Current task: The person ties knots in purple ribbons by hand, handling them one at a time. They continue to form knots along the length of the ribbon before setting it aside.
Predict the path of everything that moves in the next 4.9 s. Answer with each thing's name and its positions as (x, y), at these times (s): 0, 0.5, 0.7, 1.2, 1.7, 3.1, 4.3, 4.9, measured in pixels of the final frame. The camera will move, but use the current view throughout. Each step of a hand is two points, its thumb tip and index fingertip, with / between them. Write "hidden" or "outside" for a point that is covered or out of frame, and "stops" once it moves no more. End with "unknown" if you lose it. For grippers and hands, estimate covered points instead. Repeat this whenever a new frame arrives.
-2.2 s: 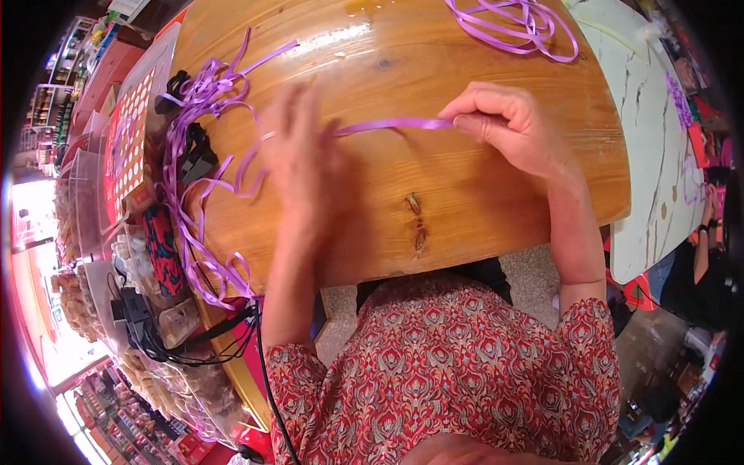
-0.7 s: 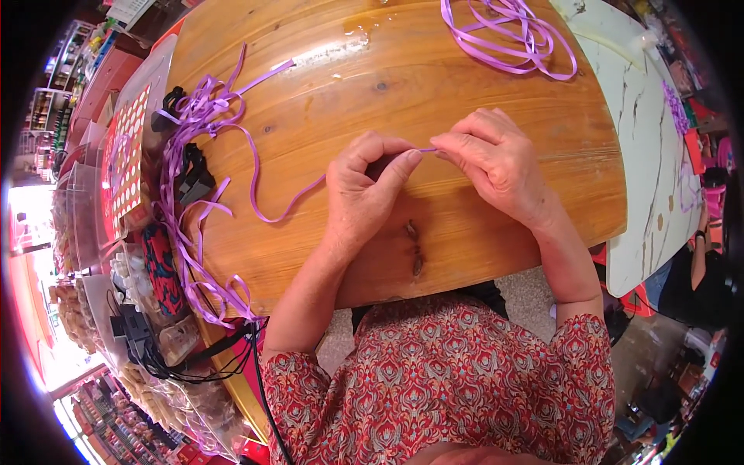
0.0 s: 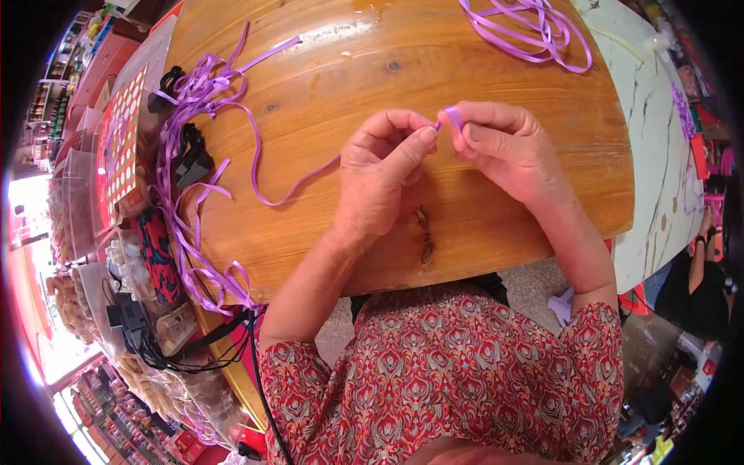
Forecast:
purple ribbon: (314, 173) (322, 182) (318, 178) (320, 177) (324, 179) stops
left hand: (427, 135)/(426, 126) (433, 141)/(432, 125) (434, 136)/(430, 127) (432, 141)/(437, 137) (431, 139)/(432, 135) (441, 147)/(437, 132) (443, 158)/(446, 140) (439, 153)/(442, 145)
right hand: (469, 134)/(450, 113) (453, 135)/(432, 117) (449, 138)/(436, 121) (453, 143)/(433, 121) (459, 142)/(448, 130) (460, 134)/(452, 135) (469, 136)/(465, 133) (458, 157)/(447, 122)

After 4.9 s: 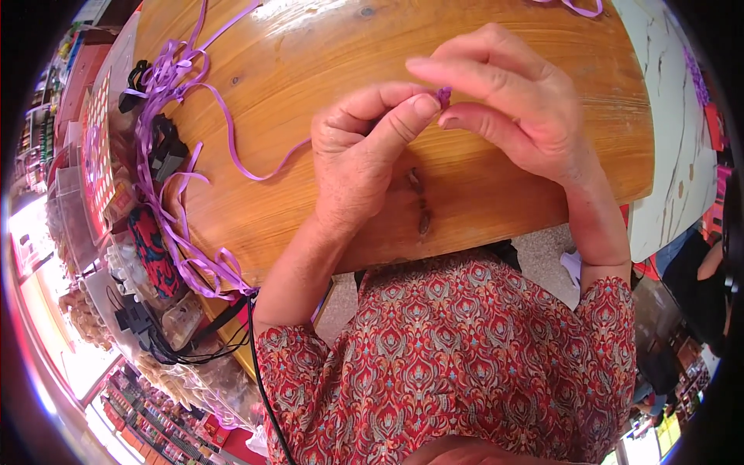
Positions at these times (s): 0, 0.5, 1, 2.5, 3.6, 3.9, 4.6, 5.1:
purple ribbon: (291, 152) (286, 157) (277, 160) (284, 157) (402, 107) (413, 114) (463, 58) (407, 55)
left hand: (424, 105)/(429, 95) (414, 100)/(413, 97) (396, 93)/(394, 86) (408, 99)/(406, 90) (385, 115)/(385, 92) (393, 121)/(390, 102) (193, 188)/(189, 184) (155, 203)/(157, 197)
right hand: (448, 108)/(429, 65) (473, 90)/(463, 79) (475, 82)/(458, 50) (455, 101)/(438, 65) (428, 125)/(417, 81) (443, 112)/(445, 97) (667, 69)/(665, 57) unknown

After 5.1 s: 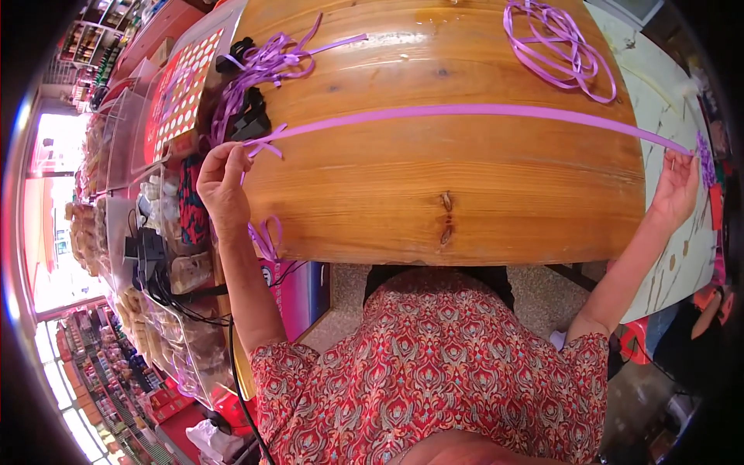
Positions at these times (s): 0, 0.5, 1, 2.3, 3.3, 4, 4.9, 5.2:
purple ribbon: (465, 109) (443, 124) (449, 179) (458, 156) (465, 162) (464, 160) (459, 160) (458, 163)
left hand: (234, 150)/(238, 147) (222, 135)/(241, 129) (348, 124)/(361, 115) (451, 153)/(451, 143) (464, 174)/(459, 166) (452, 164)/(455, 165) stops
right hand: (691, 158)/(687, 148) (679, 150)/(678, 138) (549, 109)/(547, 85) (469, 152)/(471, 135) (466, 173)/(469, 155) (465, 177)/(462, 148) (466, 168)/(465, 149) (462, 171)/(464, 153)

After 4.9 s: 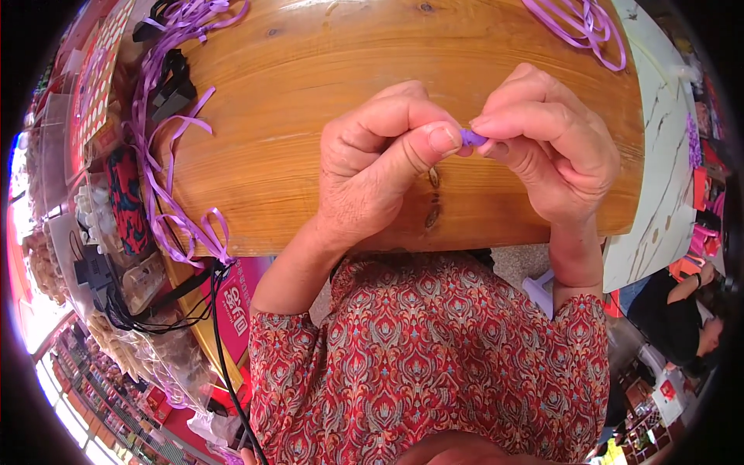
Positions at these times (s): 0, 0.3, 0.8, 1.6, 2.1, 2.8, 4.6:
purple ribbon: (471, 138) (469, 142) (462, 144) (458, 140) (506, 137) hidden hidden
coiled bunch of purple ribbons: (578, 23) (578, 23) (578, 23) (578, 23) (578, 23) outside (684, 194)
left hand: (452, 135)/(459, 141) (452, 140)/(456, 140) (454, 147)/(450, 147) (407, 86)/(447, 126) (392, 80)/(388, 52) (394, 82)/(402, 72) (361, 77)/(366, 69)
right hand: (482, 152)/(486, 124) (475, 156)/(483, 130) (466, 157)/(475, 134) (471, 109)/(455, 81) (556, 54)/(548, 27) outside (705, 183)/(705, 187)

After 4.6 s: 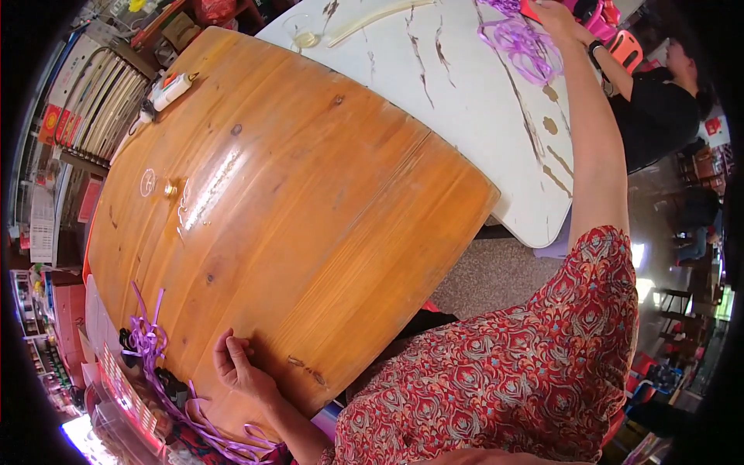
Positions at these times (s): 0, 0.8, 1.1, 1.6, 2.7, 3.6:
purple ribbon: (197, 397) (197, 397) (197, 397) (215, 415) (208, 370) (191, 374)
left hand: (228, 341)/(227, 332) (260, 327)/(253, 325) (281, 321)/(272, 305) (300, 299)/(280, 279) (251, 331)/(212, 327) (225, 335)/(221, 320)
right hand: (527, 7)/(532, 10) (222, 299)/(218, 294) (218, 420)/(210, 417) (207, 409)/(203, 406) (229, 319)/(223, 313) (231, 318)/(222, 322)

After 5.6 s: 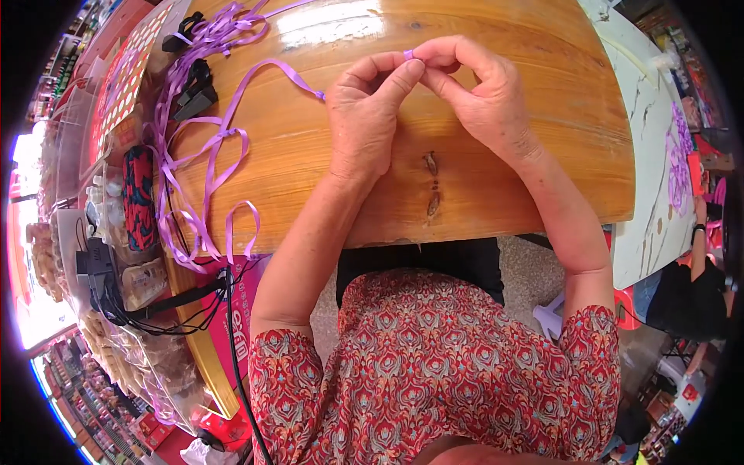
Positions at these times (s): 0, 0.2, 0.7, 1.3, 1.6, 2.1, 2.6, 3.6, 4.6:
purple ribbon: (270, 62) (274, 63) (275, 64) (283, 66) (288, 63) (290, 67) (293, 69) (300, 80) (307, 77)
left hand: (420, 69)/(416, 61) (411, 71)/(411, 65) (402, 64)/(403, 62) (410, 75)/(410, 72) (414, 70)/(412, 68) (403, 71)/(403, 74) (409, 68)/(406, 67) (403, 72)/(410, 70) (417, 83)/(421, 85)
right hand: (424, 70)/(418, 51) (429, 72)/(416, 54) (426, 82)/(422, 67) (426, 84)/(429, 82) (434, 65)/(440, 64) (437, 77)/(433, 68) (443, 68)/(443, 63) (439, 68)/(433, 66) (455, 83)/(459, 84)

